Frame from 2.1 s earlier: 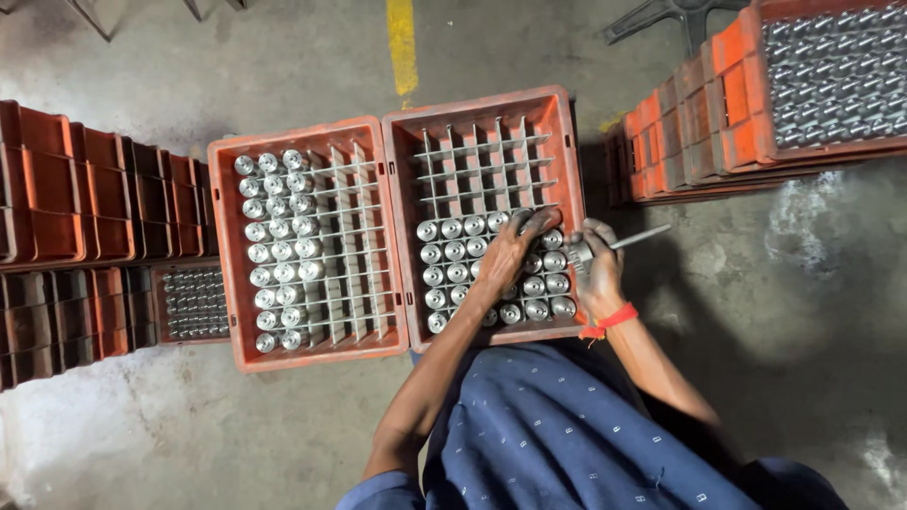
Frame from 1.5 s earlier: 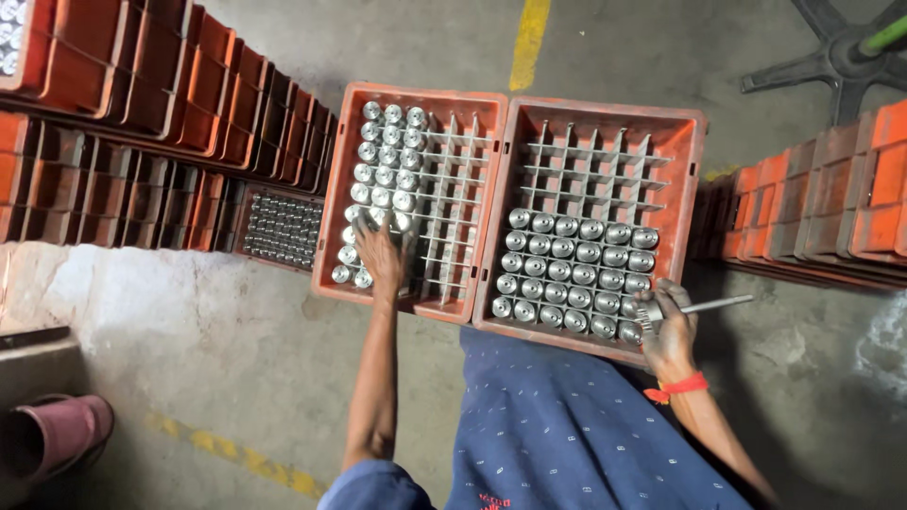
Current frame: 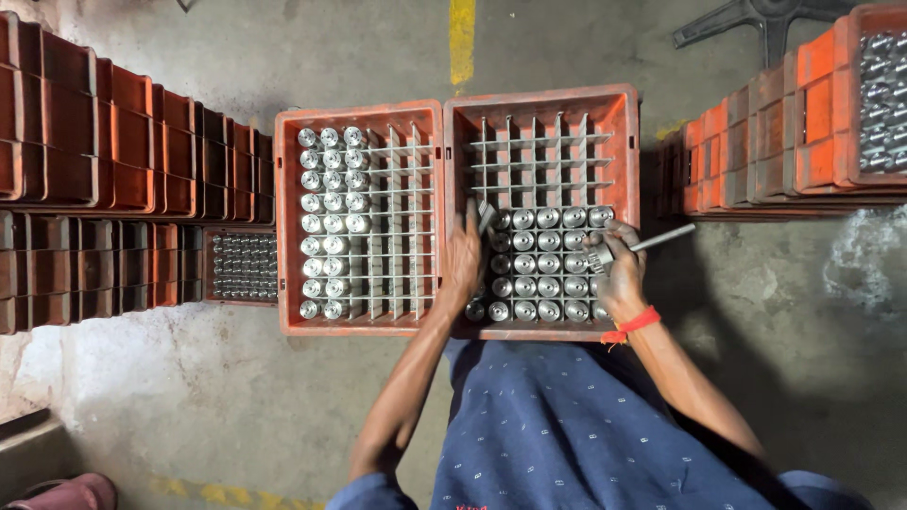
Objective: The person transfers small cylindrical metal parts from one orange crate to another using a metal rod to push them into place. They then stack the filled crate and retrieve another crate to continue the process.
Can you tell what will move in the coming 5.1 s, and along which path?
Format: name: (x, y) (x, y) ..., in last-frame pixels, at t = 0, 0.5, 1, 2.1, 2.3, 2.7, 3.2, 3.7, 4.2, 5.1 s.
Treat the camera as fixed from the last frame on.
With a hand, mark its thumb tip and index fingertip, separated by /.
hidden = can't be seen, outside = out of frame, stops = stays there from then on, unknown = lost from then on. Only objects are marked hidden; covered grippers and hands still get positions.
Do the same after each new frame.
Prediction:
metal rod tool: (641, 245) (626, 284) (628, 282) (615, 257) (653, 246) (642, 268) (640, 283) (595, 254) (605, 257) (630, 273)
small silver metal cylinder: (485, 217) (478, 197) stops
small silver metal cylinder: (359, 224) (359, 224) (333, 263) (556, 293) (507, 208) (501, 196) stops
small silver metal cylinder: (357, 203) (357, 203) (357, 203) (357, 203) (357, 203) (357, 203) (338, 208) (528, 290) (545, 295) (524, 198)
left hand: (472, 237)/(465, 201) (382, 222)/(361, 217) (362, 249)/(337, 244) (570, 310)/(554, 281) (501, 225)/(500, 194) (440, 219)/(434, 184) (361, 198)/(337, 187) (539, 298)/(527, 273) (561, 314)/(551, 290) (364, 180)/(336, 159)
right hand: (603, 234)/(605, 225) (593, 274)/(593, 266) (594, 275)/(594, 268) (580, 252)/(578, 241) (616, 232)/(618, 223) (606, 255)/(607, 246) (604, 276)/(602, 268) (554, 253)/(552, 245) (571, 254)/(569, 244) (597, 264)/(597, 256)

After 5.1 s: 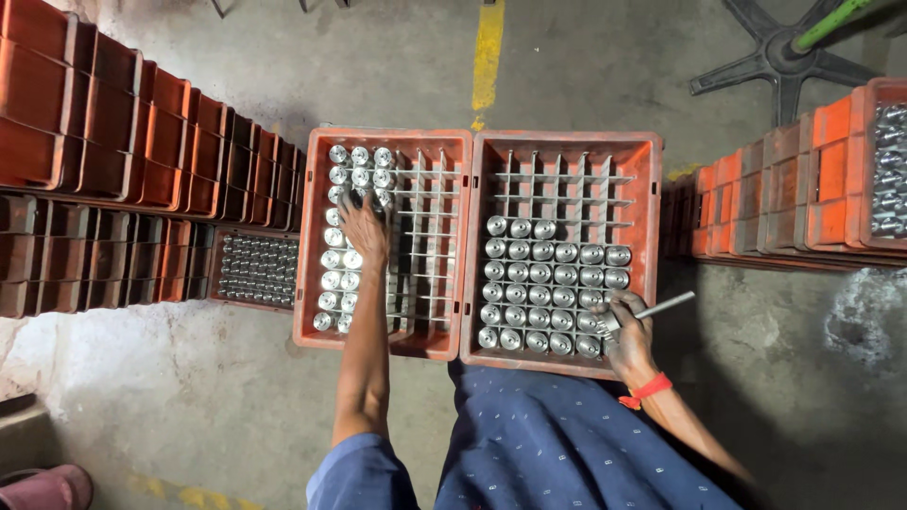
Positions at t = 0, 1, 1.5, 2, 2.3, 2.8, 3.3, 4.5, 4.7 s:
metal rod tool: (645, 313) (597, 308) (663, 302) (647, 318) (640, 321) (624, 327) (597, 318) (650, 343) (631, 339)
small silver metal cylinder: (381, 200) (553, 333) (557, 262) (568, 234) stops
small silver metal cylinder: (383, 178) (383, 178) (383, 178) (383, 178) (380, 179) (403, 236) (551, 349) (593, 236) (593, 236)
left hand: (391, 202)/(367, 181) (561, 346)/(551, 317) (553, 278)/(543, 249) (461, 231)/(458, 209) (396, 180)/(366, 160) (400, 246)/(415, 228) (560, 369)/(550, 334) (441, 211)/(431, 193) (393, 170)/(370, 149)
right hand: (612, 302)/(613, 294) (559, 300)/(560, 294) (627, 284)/(629, 275) (614, 306)/(615, 297) (607, 312)/(606, 303) (591, 318)/(588, 310) (559, 311)/(557, 304) (614, 331)/(614, 321) (599, 325)/(598, 316)

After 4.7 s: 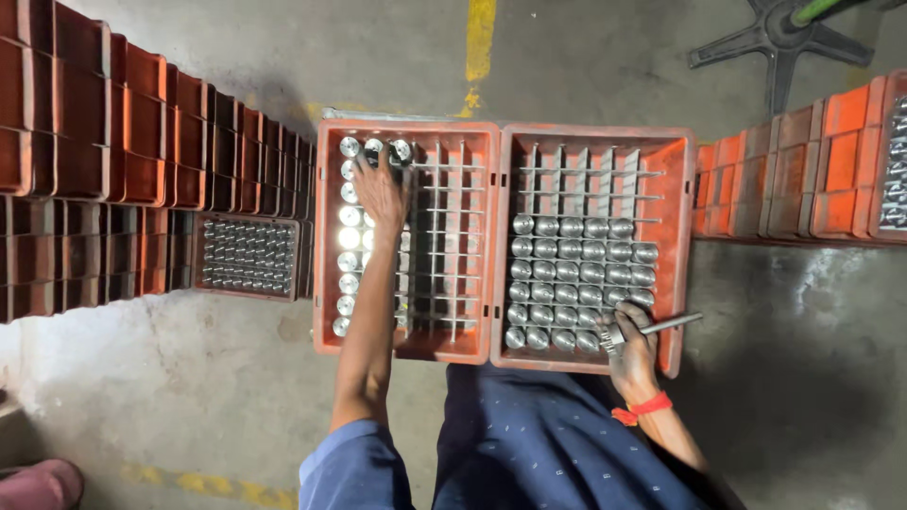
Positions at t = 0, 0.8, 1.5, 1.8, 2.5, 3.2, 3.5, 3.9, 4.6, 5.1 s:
metal rod tool: (652, 329) (594, 302) (671, 288) (732, 313) (662, 325) (613, 308) (632, 306) (643, 315) (677, 313) (652, 313)
small silver metal cylinder: (401, 152) (486, 280) (587, 318) (643, 237) (646, 229) stops
small silver metal cylinder: (368, 328) (368, 328) (368, 328) (368, 328) (367, 323) (467, 306) (568, 343) (590, 340) (525, 202) (525, 202)
left hand: (409, 162)/(383, 140) (508, 281)/(494, 275) (606, 332)/(585, 301) (632, 251)/(641, 218) (364, 324)/(341, 309) (489, 313)/(474, 303) (582, 357)/(573, 339) (599, 361)/(590, 337) (499, 230)/(515, 203) (335, 316)/(323, 303)
right hand: (619, 315)/(618, 307) (560, 293)/(559, 286) (634, 281)/(634, 271) (698, 289)/(699, 281) (629, 310)/(631, 305) (576, 306)/(574, 297) (586, 299)/(587, 291) (599, 309)/(597, 302) (645, 295)/(647, 287) (618, 302)/(618, 296)

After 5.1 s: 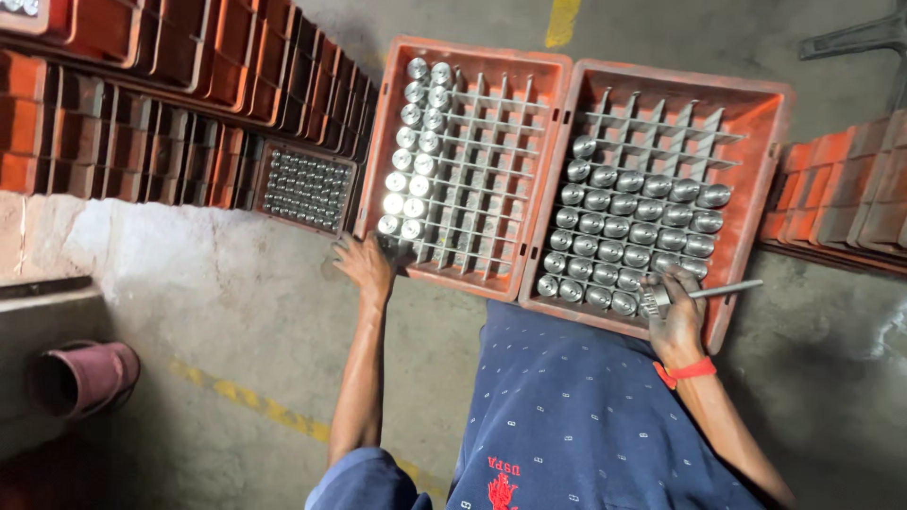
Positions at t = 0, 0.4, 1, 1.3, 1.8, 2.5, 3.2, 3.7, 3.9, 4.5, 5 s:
metal rod tool: (701, 293) (696, 294) (666, 263) (674, 280) (763, 282) (705, 298) (651, 267) (667, 266) (735, 258) (710, 293) (678, 282)
small silver metal cylinder: (381, 245) (380, 245) (568, 274) (612, 301) (592, 158) (591, 122) stops
small silver metal cylinder: (411, 229) (411, 229) (411, 229) (411, 229) (411, 229) (414, 229) (521, 246) (611, 295) (601, 246) (598, 94) (598, 94)
left hand: (375, 238)/(365, 224) (385, 252)/(360, 235) (572, 282)/(560, 257) (623, 319)/(614, 285) (578, 172)/(590, 126) (420, 249)/(398, 220) (536, 251)/(525, 241) (625, 316)/(614, 292) (621, 262)/(599, 225) (546, 209)/(550, 177) (396, 232)/(374, 211)
right hand: (665, 277)/(667, 270) (657, 280)/(658, 274) (624, 256)/(624, 246) (629, 264)/(627, 258) (729, 254)/(734, 247) (670, 278)/(672, 271) (613, 257)/(610, 248) (627, 257)/(626, 250) (697, 238)/(701, 228) (678, 270)/(681, 261) (642, 267)/(642, 260)

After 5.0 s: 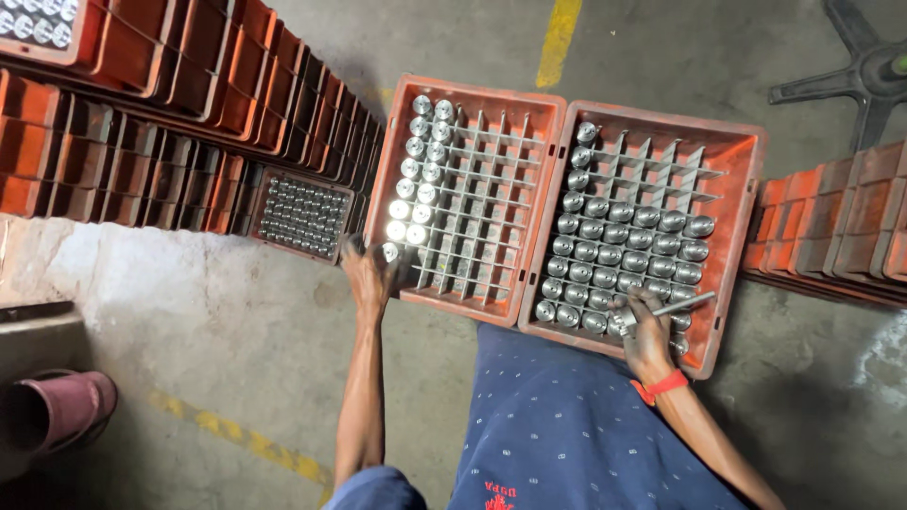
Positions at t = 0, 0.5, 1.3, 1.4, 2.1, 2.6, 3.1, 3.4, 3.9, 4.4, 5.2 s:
metal rod tool: (665, 310) (636, 289) (742, 300) (741, 305) (679, 324) (644, 311) (662, 309) (731, 300) (711, 322) (673, 317) (652, 293)
small silver metal cylinder: (390, 252) (535, 285) (588, 227) (598, 196) (603, 186) stops
small silver metal cylinder: (417, 235) (417, 235) (417, 235) (417, 235) (417, 235) (459, 255) (607, 329) (603, 278) (609, 162) stops
small silver metal cylinder: (395, 231) (395, 231) (395, 231) (395, 231) (395, 231) (395, 231) (395, 231) (395, 231) (395, 231) (397, 231) (592, 321)
left hand: (394, 259)/(373, 238) (543, 296)/(536, 281) (590, 239)/(577, 208) (567, 213)/(590, 171) (412, 244)/(400, 218) (480, 251)/(465, 249) (616, 348)/(607, 309) (621, 295)/(603, 262) (560, 200)/(577, 173) (404, 234)/(383, 213) (600, 337)/(595, 311)
right hand: (630, 296)/(630, 289) (600, 280)/(598, 273) (708, 273)/(712, 265) (709, 279)/(712, 272) (648, 307)/(648, 300) (609, 303)/(605, 293) (621, 294)/(620, 290) (696, 278)/(701, 269) (677, 300)/(683, 292) (639, 301)/(639, 293) (614, 283)/(615, 276)

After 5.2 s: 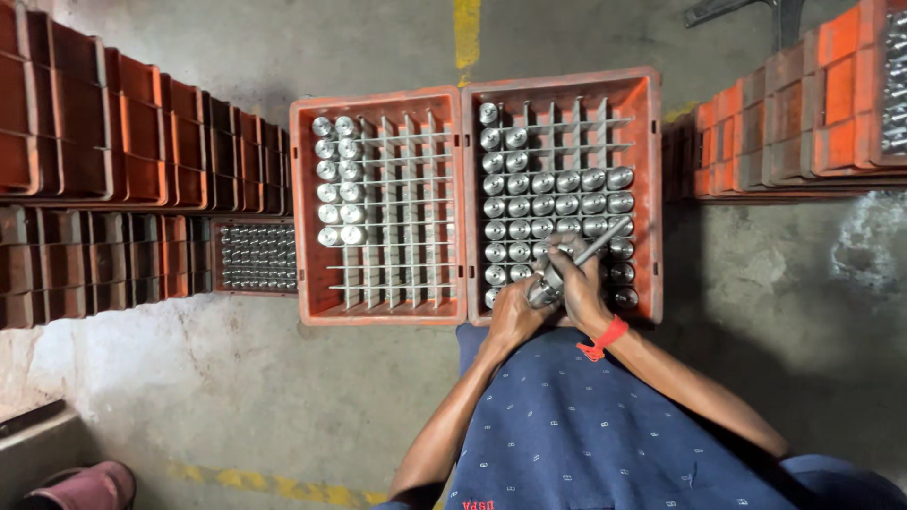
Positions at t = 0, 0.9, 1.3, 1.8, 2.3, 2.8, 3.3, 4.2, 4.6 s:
metal rod tool: (588, 252) (657, 259) (643, 276) (598, 273) (592, 256) (686, 236) (658, 270) (587, 251) (601, 257)
small silver metal cylinder: (543, 293) (514, 110) stops
small silver metal cylinder: (351, 235) (351, 235) (354, 232) (360, 253) (545, 286) (539, 193) (541, 157) stops
small silver metal cylinder: (329, 237) (329, 237) (329, 237) (329, 237) (329, 237) (329, 237) (329, 237) (491, 260) (560, 289)
left hand: (553, 307)/(544, 283) (514, 154)/(511, 129) (367, 233)/(343, 218) (390, 242)/(379, 241) (561, 302)/(548, 276) (547, 204)/(526, 173) (440, 205)/(428, 191) (511, 267)/(492, 256) (577, 307)/(563, 275)
right hand: (551, 252)/(550, 245) (621, 244)/(623, 236) (610, 261)/(609, 253) (567, 269)/(563, 261) (553, 248)/(549, 244) (648, 220)/(649, 212) (622, 256)/(624, 246) (552, 251)/(548, 241) (562, 252)/(558, 248)

